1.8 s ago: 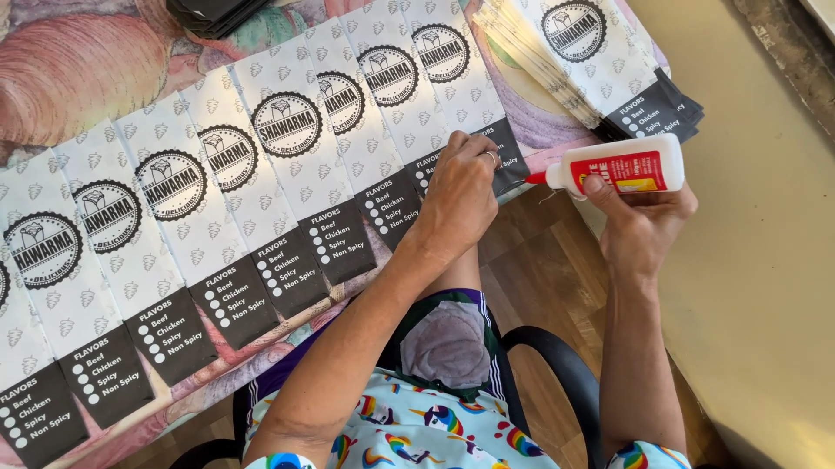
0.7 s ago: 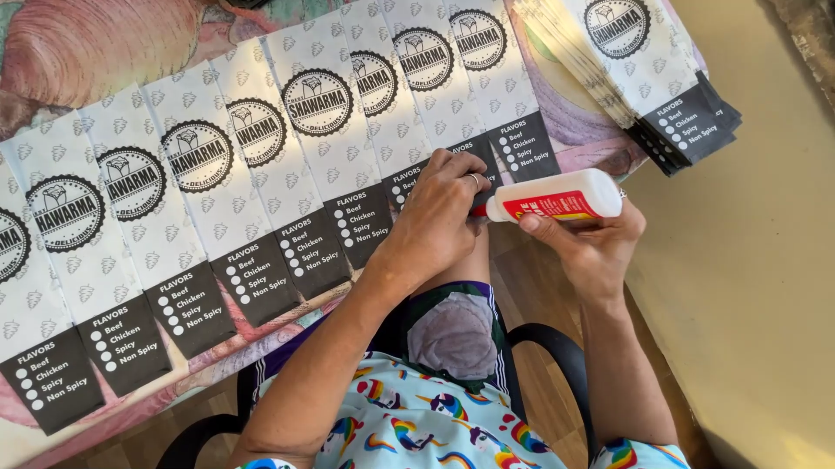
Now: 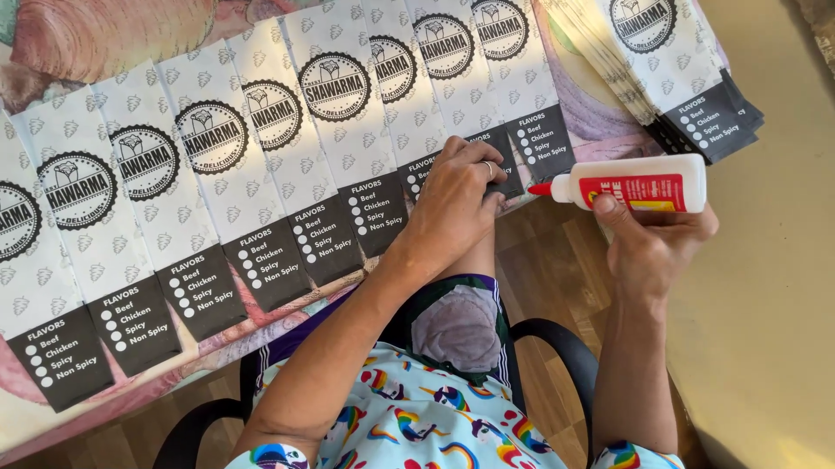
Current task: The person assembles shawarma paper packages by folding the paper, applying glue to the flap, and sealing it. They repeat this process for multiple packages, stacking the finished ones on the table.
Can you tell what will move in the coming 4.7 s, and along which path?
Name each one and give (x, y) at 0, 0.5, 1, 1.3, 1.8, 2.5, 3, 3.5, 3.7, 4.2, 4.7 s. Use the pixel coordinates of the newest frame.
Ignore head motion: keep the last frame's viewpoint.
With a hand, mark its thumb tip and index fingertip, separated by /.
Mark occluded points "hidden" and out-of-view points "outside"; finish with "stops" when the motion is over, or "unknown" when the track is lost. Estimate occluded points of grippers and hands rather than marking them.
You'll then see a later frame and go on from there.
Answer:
white glue bottle with red tip: (629, 186) (572, 194) (578, 190) (628, 177) (607, 244) (576, 207) (537, 221) (536, 223) (544, 224) (529, 226) (524, 226)
left hand: (504, 198)/(504, 179) (498, 202)/(501, 177) (497, 194)/(504, 179) (444, 175)/(448, 176) (440, 203)/(437, 202) (451, 230)/(429, 215) (448, 246)/(435, 208) (451, 245)/(435, 206) (460, 242)/(436, 204) (428, 213)/(438, 193) (428, 216)/(441, 194)
right hand: (596, 196)/(628, 185) (541, 209)/(570, 192) (549, 202)/(583, 188) (635, 178)/(632, 208) (605, 247)/(605, 241) (572, 216)/(605, 208) (525, 231)/(562, 224) (524, 229)/(561, 222) (528, 230)/(566, 225) (520, 233)/(555, 227) (515, 235)/(548, 225)

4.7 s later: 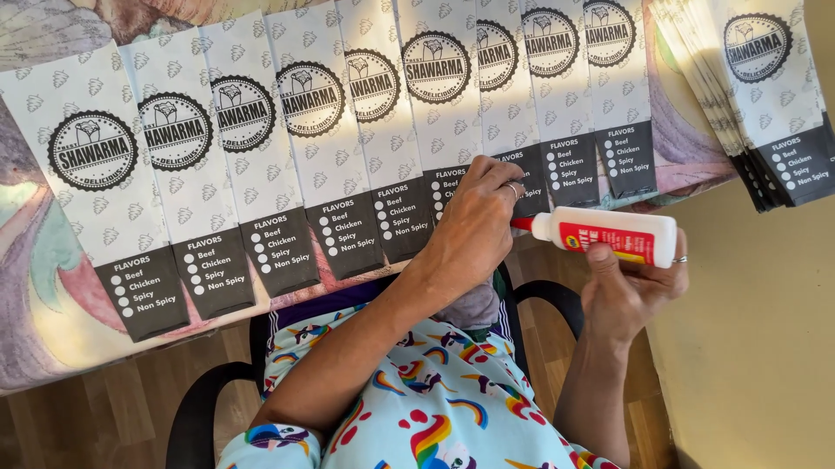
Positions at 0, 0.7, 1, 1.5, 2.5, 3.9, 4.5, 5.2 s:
white glue bottle with red tip: (605, 234) (569, 243) (532, 245) (555, 242) (535, 246) (531, 242) (531, 246) (540, 243)
left hand: (504, 208)/(520, 189) (466, 251)/(464, 216) (451, 255)/(463, 223) (463, 251)/(466, 222) (445, 239)/(468, 206) (418, 271)/(413, 233) (416, 249)/(413, 227) (369, 247)/(382, 228)
right hand: (597, 242)/(630, 237) (556, 254)/(592, 243) (512, 259)/(553, 232) (539, 252)/(587, 226) (521, 257)/(556, 241) (515, 255)/(555, 229) (518, 260)/(564, 239) (541, 259)/(605, 235)

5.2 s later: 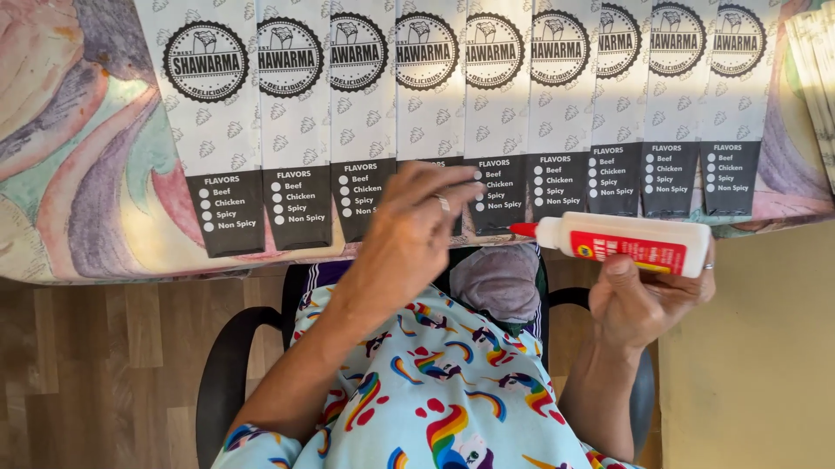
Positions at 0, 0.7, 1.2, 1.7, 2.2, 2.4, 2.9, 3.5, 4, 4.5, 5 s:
white glue bottle with red tip: (622, 242) (516, 235) (532, 233) (504, 234) (575, 230) (492, 227) (463, 226) (506, 224) (448, 228) (433, 219) (347, 225)
left hand: (460, 209)/(482, 191) (433, 251)/(428, 206) (437, 244)/(428, 209) (412, 221)/(430, 212) (373, 213)/(372, 208) (364, 238)/(364, 215) (345, 253)/(357, 219) (361, 236)/(360, 218) (329, 240)/(366, 213) (293, 237)/(285, 228) (268, 264)/(281, 231)
right hand: (621, 258)/(698, 246) (500, 252)/(537, 231) (516, 246)/(558, 232) (489, 254)/(529, 225) (575, 245)/(646, 229) (481, 245)/(516, 235) (450, 242)/(486, 224) (502, 250)/(569, 232) (439, 246)/(486, 221) (421, 241)/(466, 210) (334, 249)/(361, 222)

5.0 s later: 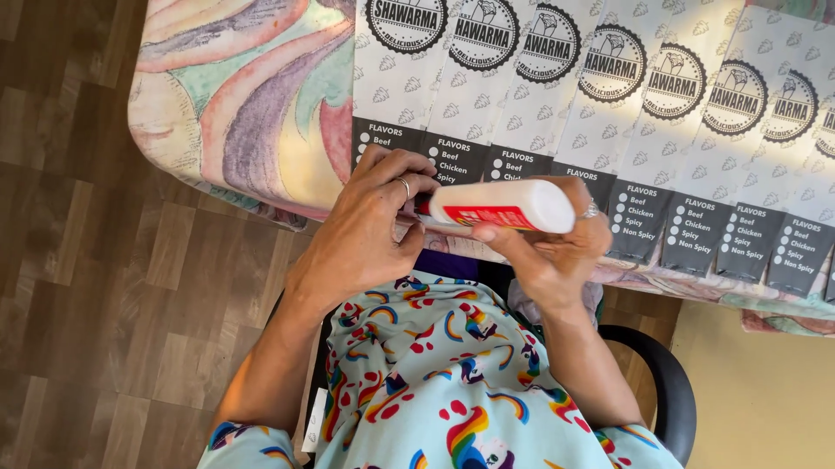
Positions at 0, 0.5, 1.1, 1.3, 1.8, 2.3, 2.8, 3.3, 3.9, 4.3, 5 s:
white glue bottle with red tip: (498, 206) (512, 209) (516, 211) (533, 224) (551, 228) (488, 195) (475, 190) (470, 180) (453, 190) (425, 175) outside
left hand: (411, 221)/(436, 193) (425, 223)/(437, 191) (415, 200)/(437, 190) (413, 198)/(437, 190) (400, 193)/(436, 189) (363, 195)/(369, 167) (344, 215)/(367, 168) (354, 209)/(366, 169) (345, 199)/(369, 168) (332, 186)/(368, 164) (503, 157)/(518, 137)
right hand: (479, 225)/(512, 207) (494, 226)/(524, 216) (495, 229)/(544, 209) (514, 242)/(556, 221) (537, 245)/(589, 230) (468, 213)/(516, 195) (458, 210)/(497, 188) (452, 203)/(482, 184) (436, 211)/(479, 189) (401, 203)/(445, 172) outside

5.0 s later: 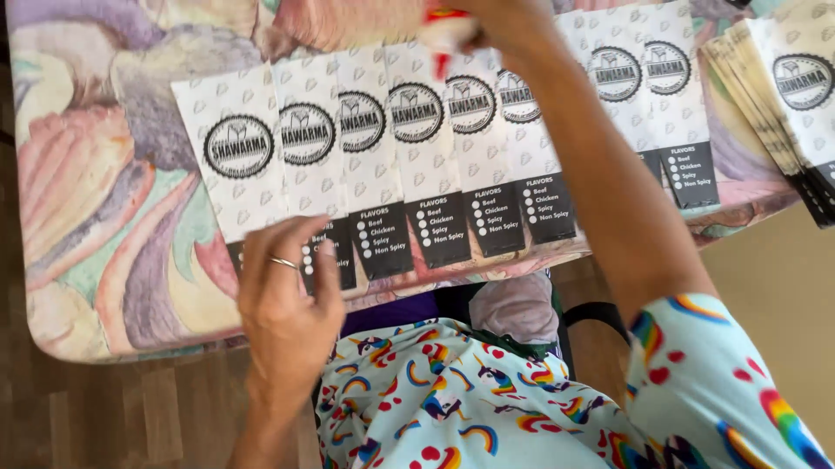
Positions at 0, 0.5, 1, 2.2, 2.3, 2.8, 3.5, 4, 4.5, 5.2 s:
white glue bottle with red tip: (447, 26) outside stops
shawarma paper package: (676, 107) (676, 107) (676, 107) (690, 116) (687, 117) (689, 114) (714, 111) (721, 116) stops
left hand: (321, 237)/(320, 220) (552, 236)/(562, 223) (713, 204)/(723, 191) (684, 205)/(686, 197) (685, 207)/(693, 194) (693, 206)/(687, 193) (659, 221)/(670, 202) (649, 224)/(646, 214) (647, 213)/(633, 223) (632, 214)/(642, 201)
right hand: outside (466, 13)/outside (736, 198)/(749, 178) (708, 184)/(745, 178) (725, 184)/(749, 182) (735, 183)/(748, 183) (757, 180)/(744, 168) (692, 211)/(692, 205) (681, 204)/(685, 207) (677, 194)/(699, 188)

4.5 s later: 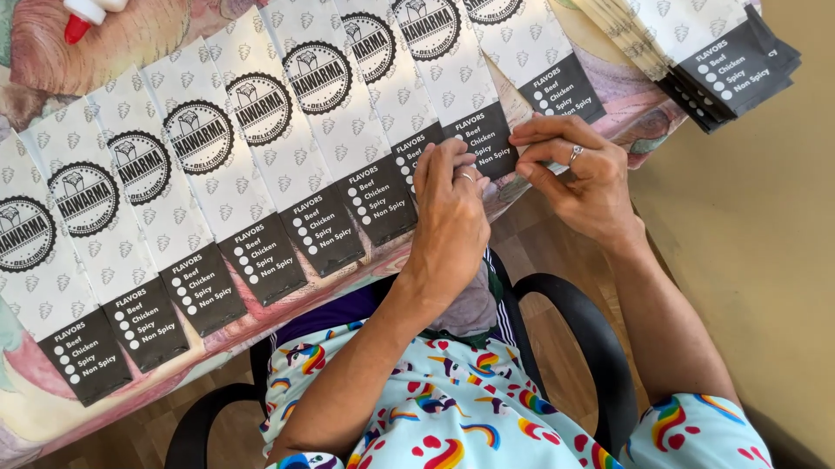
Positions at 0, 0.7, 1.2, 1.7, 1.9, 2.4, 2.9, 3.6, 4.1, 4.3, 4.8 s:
shawarma paper package: (453, 72) (454, 75) (454, 71) (461, 66) (466, 62) (462, 68) stops
shawarma paper package: (394, 92) (394, 92) (394, 92) (394, 92) (394, 92) (407, 97) (407, 100) (406, 99) (397, 102) (394, 102) (408, 82)
left hand: (489, 177)/(480, 191) (475, 182)/(474, 166) (482, 184)/(473, 161) (481, 211)/(483, 189) (429, 215)/(416, 192) (440, 219)/(438, 216) (435, 203)/(422, 216) (447, 201)/(426, 189) (435, 213)/(440, 199) (395, 240)/(380, 218) (394, 245)/(390, 238)
right hand: (512, 161)/(518, 163) (505, 150)/(520, 139) (489, 157)/(516, 139) (518, 152)/(499, 134) (489, 164)/(487, 137) (466, 200)/(465, 193) (462, 186)/(476, 188) (458, 176)/(461, 166) (472, 167)/(455, 165) (461, 183)/(418, 179) (409, 230)/(403, 223)

